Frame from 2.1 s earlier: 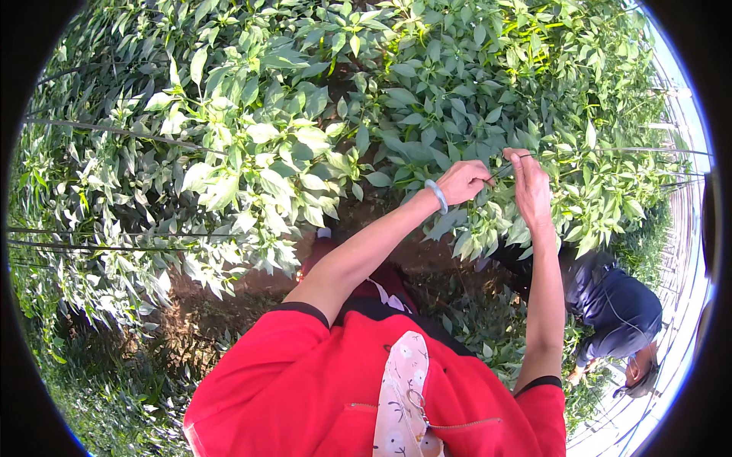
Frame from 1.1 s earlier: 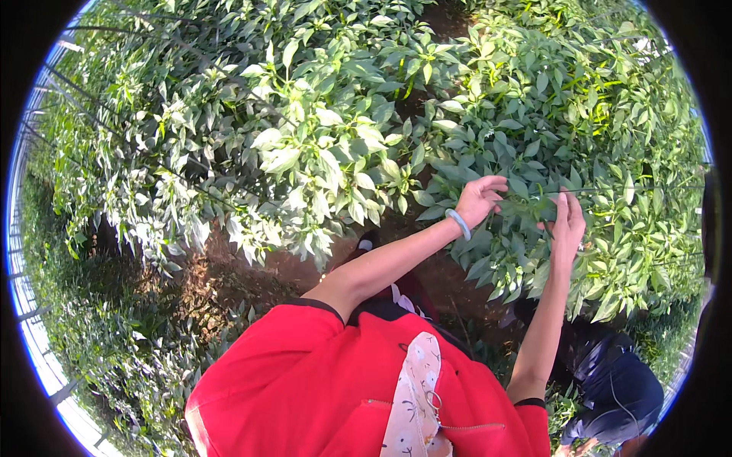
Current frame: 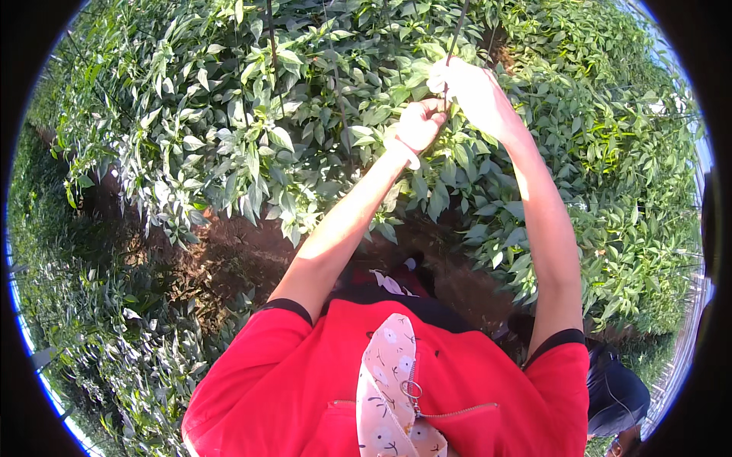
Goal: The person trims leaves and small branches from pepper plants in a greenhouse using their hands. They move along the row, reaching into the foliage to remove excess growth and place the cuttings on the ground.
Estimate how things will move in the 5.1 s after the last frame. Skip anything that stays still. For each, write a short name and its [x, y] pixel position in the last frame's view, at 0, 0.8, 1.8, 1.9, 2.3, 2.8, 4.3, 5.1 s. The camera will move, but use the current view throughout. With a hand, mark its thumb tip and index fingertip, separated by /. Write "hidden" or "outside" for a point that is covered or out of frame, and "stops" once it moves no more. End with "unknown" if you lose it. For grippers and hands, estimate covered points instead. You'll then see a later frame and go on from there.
leafy pepper stem: [435, 97] [446, 121] [473, 135] [457, 123] [432, 153] [355, 111] hidden hidden
leafy pepper stem: hidden hidden hidden hidden hidden hidden [321, 193] [311, 180]
black support string: [457, 32] [507, 43] [521, 23] [492, 31] [492, 31] [492, 31] hidden hidden
left hand: [443, 117]/[451, 109] [441, 129]/[443, 129] [461, 146]/[468, 138] [453, 140]/[457, 128] [427, 198]/[412, 160] [224, 184]/[221, 171] [312, 189]/[315, 188] [308, 187]/[310, 182]
right hand: [449, 75]/[439, 78] [464, 105]/[460, 117] [483, 103]/[473, 106] [480, 97]/[469, 106] [474, 146]/[463, 128] [309, 127]/[312, 104] [341, 180]/[337, 189] [327, 168]/[322, 171]

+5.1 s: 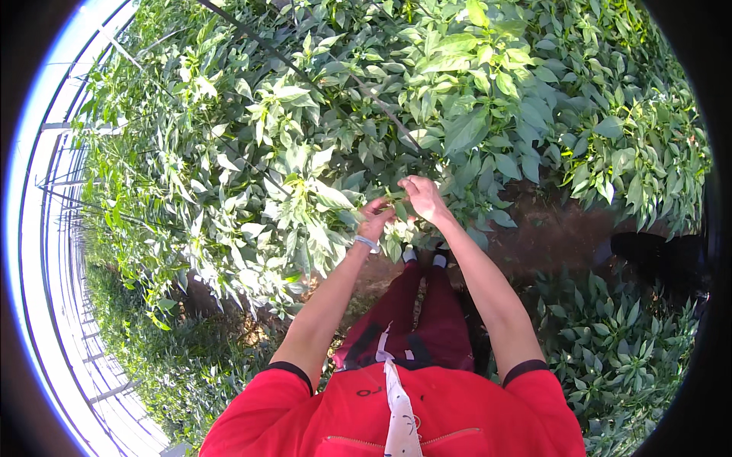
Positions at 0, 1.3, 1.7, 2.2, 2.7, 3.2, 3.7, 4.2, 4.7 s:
leafy pepper stem: hidden hidden hidden hidden hidden [262, 74] [302, 95] [292, 80] [285, 61]
black support string: hidden outside [228, 2] outside outside outside outside outside [230, 7]
left hand: [395, 208]/[394, 201] [248, 295]/[252, 284] [273, 275]/[282, 267] [239, 109]/[226, 90] [207, 116]/[197, 102] [357, 100]/[362, 79] [319, 82]/[328, 74] [324, 74]/[322, 75] [321, 71]/[321, 68]
right hand: [405, 181]/[401, 185] [247, 113]/[259, 89] [257, 65]/[261, 57] [302, 33]/[322, 53] [325, 24]/[341, 45] [303, 38]/[321, 58] [329, 35]/[341, 56] [326, 52]/[339, 65] [307, 83]/[311, 81]

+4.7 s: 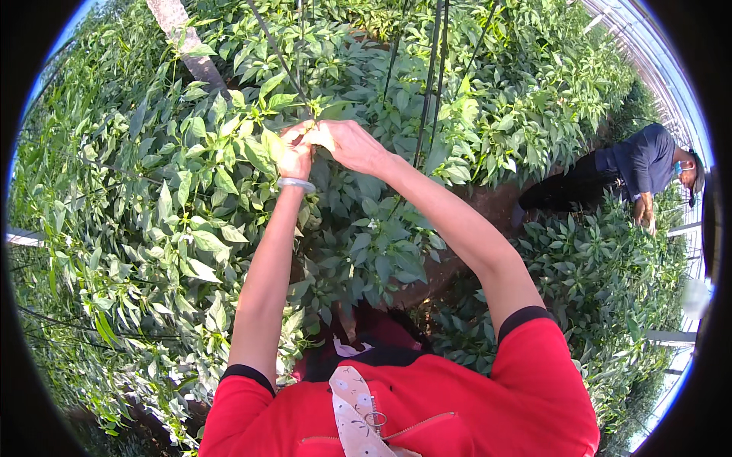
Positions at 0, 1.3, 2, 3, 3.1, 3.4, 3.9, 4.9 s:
leafy pepper stem: [300, 120] [281, 143] [169, 200] [140, 169] [142, 164] [108, 177] [151, 196] hidden
black support string: [278, 55] [307, 33] [109, 117] [120, 126] [120, 126] hidden hidden hidden
left hand: [310, 133]/[312, 130] [271, 142]/[257, 136] [187, 198]/[184, 181] [152, 194]/[147, 181] [147, 193]/[142, 179] [124, 178]/[125, 172] [151, 235]/[134, 210] [157, 372]/[146, 361]
right hand: [322, 140]/[320, 139] [316, 105]/[313, 111] [117, 142]/[133, 153] [119, 149]/[130, 146] [117, 151]/[128, 150] [119, 156]/[132, 156] [112, 152]/[121, 148] [214, 242]/[214, 235]

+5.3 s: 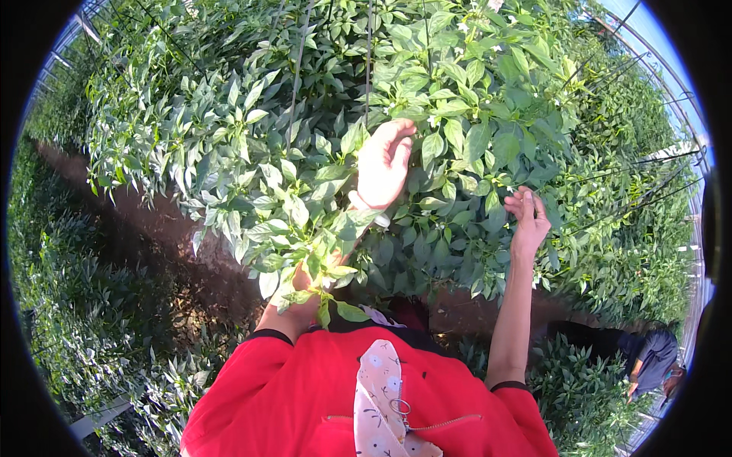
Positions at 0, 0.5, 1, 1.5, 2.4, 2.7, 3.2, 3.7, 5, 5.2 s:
tall flowering pepper stem: [486, 86] [495, 30] [511, 84] [511, 61] [485, 32] [454, 13] [463, 96] [463, 96] hidden hidden
leafy pepper branch: hidden hidden hidden hidden hidden hidden hidden hidden [334, 215] [314, 209]
black support string: [427, 34] [427, 34] outside outside outside hidden hidden hidden hidden hidden
black support string: hidden hidden hidden hidden hidden hidden [378, 38] [383, 83] [399, 160] hidden
left hand: [407, 143]/[411, 124] [468, 16]/outside [542, 75]/[540, 59] [484, 68]/[497, 47] [470, 7]/[471, 9] outside [468, 169]/[452, 127] [334, 203]/[326, 179] [335, 212]/[329, 186] [314, 195]/[313, 177]
right hand: [527, 193]/[520, 188] [515, 185]/[508, 183] outside outside outside outside [468, 51]/[457, 35] [374, 120]/[379, 131] [396, 170]/[394, 176] [367, 190]/[366, 197]

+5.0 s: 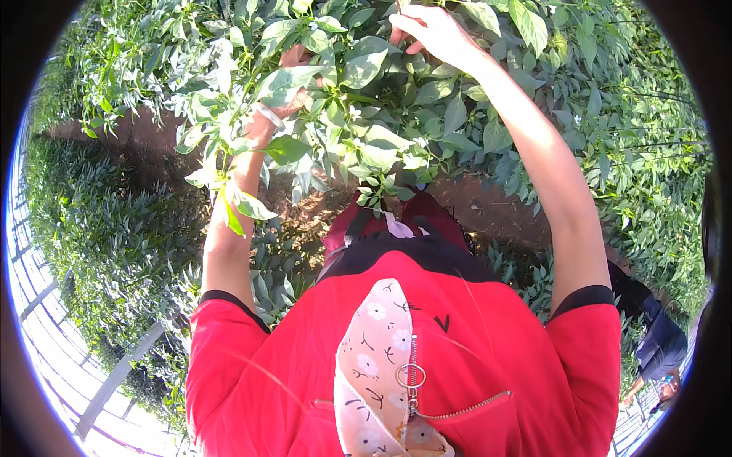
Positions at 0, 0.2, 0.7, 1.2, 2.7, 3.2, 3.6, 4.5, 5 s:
leafy pepper branch: [326, 86] [307, 83] [304, 83] [357, 80] [375, 85] [370, 79] [380, 65] [376, 55] [356, 70]
left hand: [326, 82]/[317, 54] [304, 68]/[301, 49] [313, 69]/[315, 64] [335, 78]/[336, 69] [353, 78]/[358, 69] [359, 91]/[350, 79] [369, 80]/[369, 77] [380, 72]/[379, 67] [344, 89]/[344, 83]
right hand: [393, 21]/[394, 32] [367, 54]/[369, 63] [391, 64]/[386, 68] [379, 92]/[378, 85] [404, 85]/[398, 87] [399, 84]/[395, 74] [421, 145]/[428, 130] [431, 148]/[434, 131] [364, 172]/[362, 165]

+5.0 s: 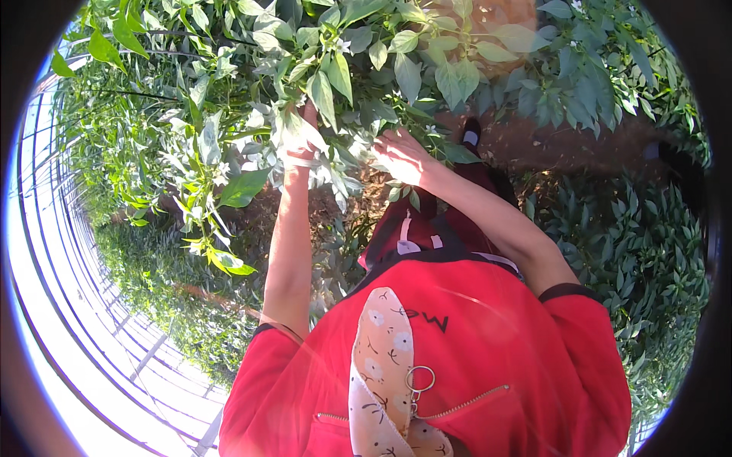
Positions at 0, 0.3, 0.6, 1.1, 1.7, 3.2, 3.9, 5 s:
leafy pepper branch: [315, 74] [306, 83] [288, 100] [325, 83] [289, 62] [277, 56] [262, 97] [269, 112]
small pepper sprig: [406, 171] [413, 145] [418, 135] [432, 91] [462, 92] [361, 43] [354, 100] hidden
left hand: [313, 99]/[313, 91] [315, 100]/[315, 94] [305, 106]/[312, 100] [326, 107]/[319, 102] [274, 63]/[276, 59] [284, 64]/[292, 68] [276, 93]/[284, 93] [286, 120]/[269, 105]
right hand: [382, 161]/[378, 155] [431, 163]/[428, 159] [428, 133]/[412, 123] [420, 90]/[421, 80] [445, 100]/[445, 89] [339, 32]/[341, 28] [336, 107]/[339, 95] [333, 106]/[326, 95]

